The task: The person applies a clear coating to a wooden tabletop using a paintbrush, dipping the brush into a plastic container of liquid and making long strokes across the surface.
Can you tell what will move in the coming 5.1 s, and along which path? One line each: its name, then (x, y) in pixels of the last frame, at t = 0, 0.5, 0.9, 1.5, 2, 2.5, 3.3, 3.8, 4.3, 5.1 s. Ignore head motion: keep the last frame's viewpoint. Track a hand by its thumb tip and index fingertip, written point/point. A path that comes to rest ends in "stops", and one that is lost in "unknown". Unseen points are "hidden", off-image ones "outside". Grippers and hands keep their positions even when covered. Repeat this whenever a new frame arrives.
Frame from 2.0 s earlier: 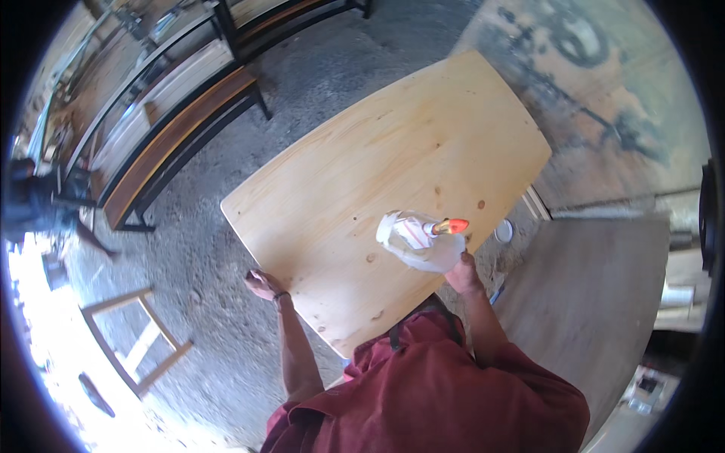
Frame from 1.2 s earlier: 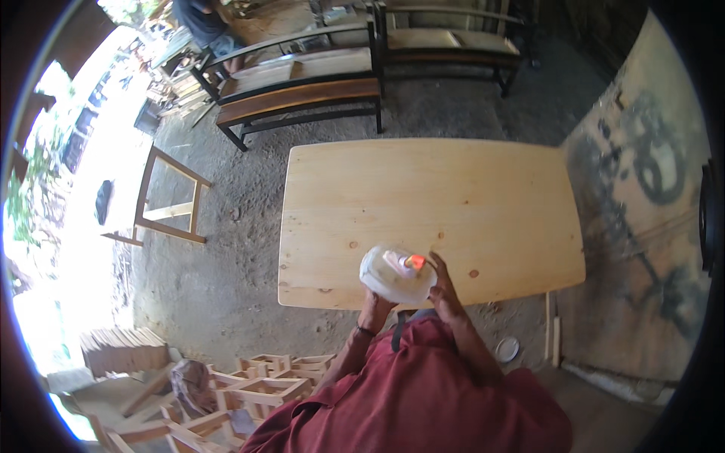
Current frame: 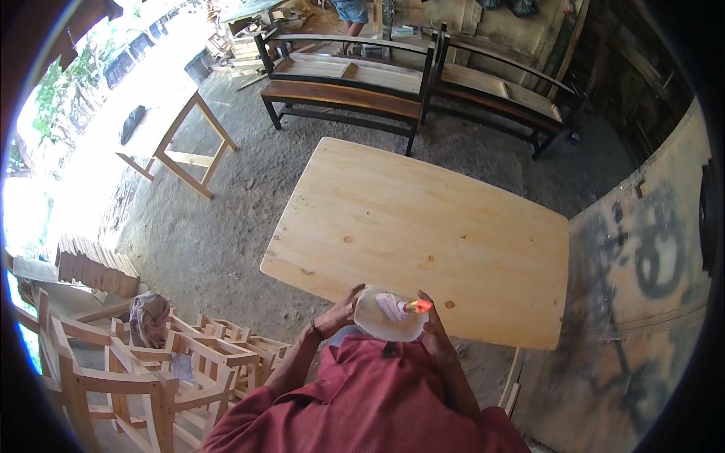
translucent plastic container: (390, 314) (408, 305) (404, 295) (406, 287) (409, 287) (413, 288) (413, 280) (414, 276) (411, 277) (403, 268)
cloth-wrapped paintbrush with orange handle: (404, 307) (419, 294) (415, 284) (415, 272) (426, 272) (416, 290) (420, 277) (420, 279) (416, 286) (418, 268)
left hand: (357, 306)/(363, 286) (376, 300)/(385, 282) (372, 291)/(378, 273) (371, 284)/(373, 267) (382, 284)/(381, 264) (392, 285)/(382, 268) (394, 285)/(377, 260) (397, 281)/(379, 260) (394, 283)/(374, 261) (377, 269)/(365, 258)
right hand: (426, 326)/(420, 293) (449, 307)/(434, 280) (448, 297)/(435, 273) (447, 353)/(449, 349) (430, 280)/(444, 263) (421, 302)/(421, 288) (419, 283)/(423, 274) (421, 286)/(421, 274) (422, 292)/(417, 282) (427, 277)/(424, 267)

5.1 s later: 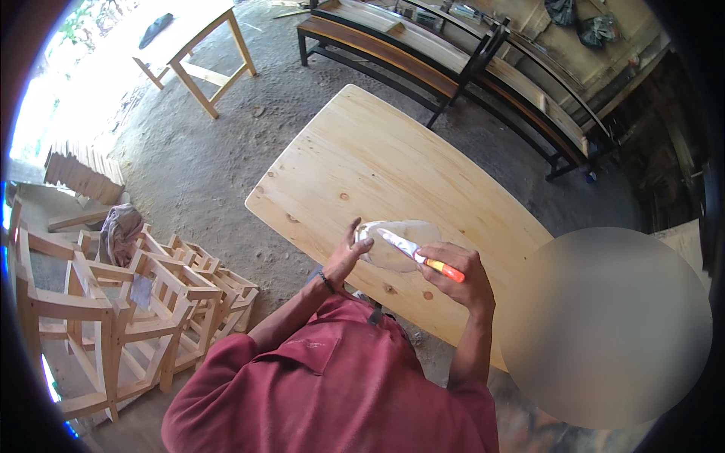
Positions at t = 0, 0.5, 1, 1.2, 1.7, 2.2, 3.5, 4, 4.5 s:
translucent plastic container: (398, 246) (397, 226) (388, 214) (378, 208) (348, 183) (331, 161) (381, 193) (443, 239) (470, 253)
cloth-wrapped paintbrush with orange handle: (418, 254) (450, 250) (446, 236) (430, 223) (398, 125) (401, 125) (443, 151) (501, 199) (541, 240)
left hand: (371, 239)/(360, 222) (361, 222)/(363, 210) (358, 210)/(360, 202) (350, 202)/(347, 200) (320, 175)/(322, 172) (302, 148)/(311, 157) (356, 176)/(357, 181) (430, 219)/(419, 219) (469, 234)/(448, 232)
right hand: (425, 267)/(425, 255) (450, 263)/(460, 250) (454, 253)/(463, 239) (444, 235)/(445, 225) (406, 124)/(405, 125) (405, 124)/(408, 127) (448, 151)/(449, 153) (505, 200)/(505, 200) (546, 241)/(545, 241)

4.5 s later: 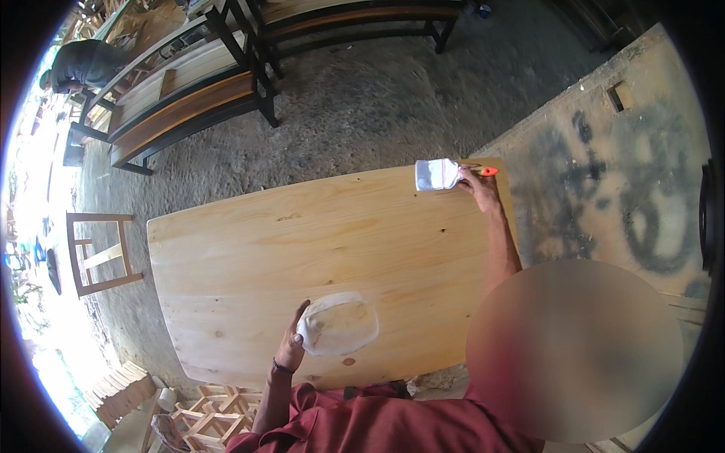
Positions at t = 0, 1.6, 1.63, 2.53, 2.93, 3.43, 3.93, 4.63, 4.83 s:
translucent plastic container: (339, 324) (300, 307) (296, 308) (190, 310) (172, 307) (182, 320) (184, 328) stops
cloth-wrapped paintbrush with orange handle: (455, 173) (290, 325) (285, 326) (155, 346) (172, 299) (185, 253) (206, 251) (174, 242) (193, 241)
left hand: (300, 338)/(310, 303) (267, 328)/(265, 295) (262, 329)/(262, 297) (171, 330)/(184, 306) (155, 327)/(173, 307) (163, 341)/(179, 321) (165, 348)/(182, 328) stops
right hand: (464, 172)/(463, 168) (302, 333)/(291, 324) (296, 332)/(286, 323) (162, 351)/(150, 342) (175, 309)/(177, 293) (186, 251)/(189, 246) (205, 250)/(212, 243) (175, 241)/(179, 236) (195, 240)/(199, 234)

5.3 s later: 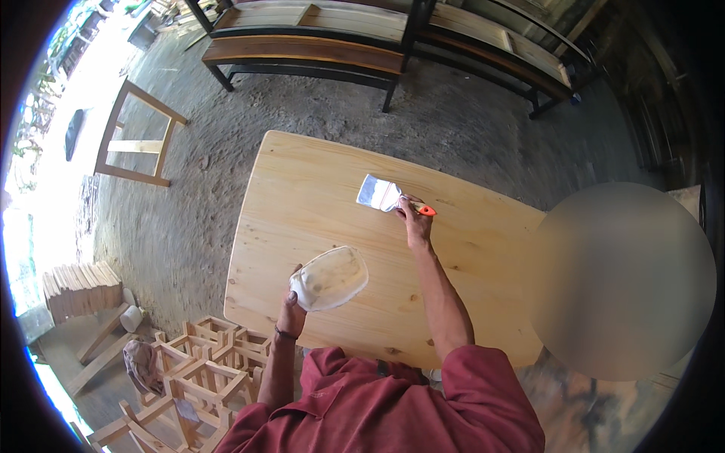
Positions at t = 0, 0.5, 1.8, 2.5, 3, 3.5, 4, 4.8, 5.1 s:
translucent plastic container: (330, 279) (408, 289) (463, 302) (453, 300) (412, 293) (330, 279) (279, 292) (269, 301) (274, 299)
cloth-wrapped paintbrush with orange handle: (397, 199) (475, 222) (585, 264) (480, 310) (437, 324) (383, 275) (310, 209) (280, 184) (328, 199)
left hand: (291, 293)/(304, 268) (380, 301)/(375, 273) (458, 308)/(442, 282) (434, 312)/(409, 282) (375, 308)/(363, 279) (297, 298)/(301, 274) (248, 315)/(260, 290) (240, 325)/(253, 299) (245, 321)/(256, 297)
right hand: (403, 201)/(404, 197) (482, 224)/(482, 219) (589, 265)/(588, 261) (486, 317)/(484, 308) (445, 329)/(443, 319) (401, 276)/(391, 265) (316, 209)/(321, 203) (284, 183)/(287, 180) (334, 199)/(335, 196)

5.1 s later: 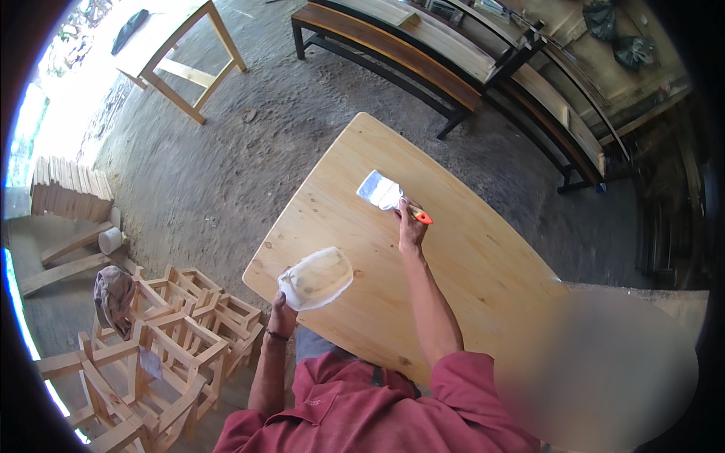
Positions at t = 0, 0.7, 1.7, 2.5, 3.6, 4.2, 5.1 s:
translucent plastic container: (316, 279) (401, 317) (474, 343) (471, 343) (333, 308) (401, 323) (479, 353)
cloth-wrapped paintbrush with orange handle: (397, 199) (473, 267) (542, 317) (571, 331) (370, 173) (469, 244) (549, 317)
left hand: (280, 293)/(292, 270) (373, 331)/(376, 303) (465, 353)/(455, 328) (462, 348)/(450, 325) (301, 330)/(302, 299) (374, 342)/(366, 307) (470, 361)/(461, 335)
right hand: (404, 202)/(404, 199) (478, 270)/(477, 266) (547, 321)/(548, 316) (574, 336)/(574, 331) (374, 173)/(373, 169) (475, 245)/(472, 240) (553, 320)/(553, 316)

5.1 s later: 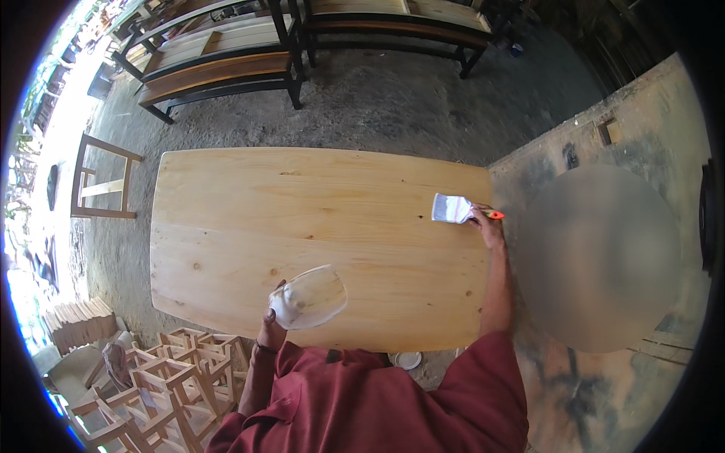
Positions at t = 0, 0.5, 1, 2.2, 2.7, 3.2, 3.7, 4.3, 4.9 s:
translucent plastic container: (308, 298) (310, 292) (300, 281) (184, 268) (175, 287) (174, 292) (172, 294) (172, 296) hidden
cloth-wrapped paintbrush with orange handle: (468, 211) (525, 214) (307, 299) (197, 252) (193, 227) (209, 233) (174, 215) (195, 218) (259, 228)
left hand: (267, 311)/(284, 285) (271, 303)/(286, 279) (263, 296)/(260, 271) (166, 286)/(177, 274) (157, 310)/(171, 296) (159, 316)/(172, 301) stops
right hand: (475, 211)/(474, 206) (531, 217)/(533, 211) (319, 307)/(311, 296) (202, 256)/(203, 243) (194, 225)/(197, 217) (209, 233)/(215, 226) (173, 216)/(178, 210) (195, 219)/(200, 214) (262, 231)/(266, 225)

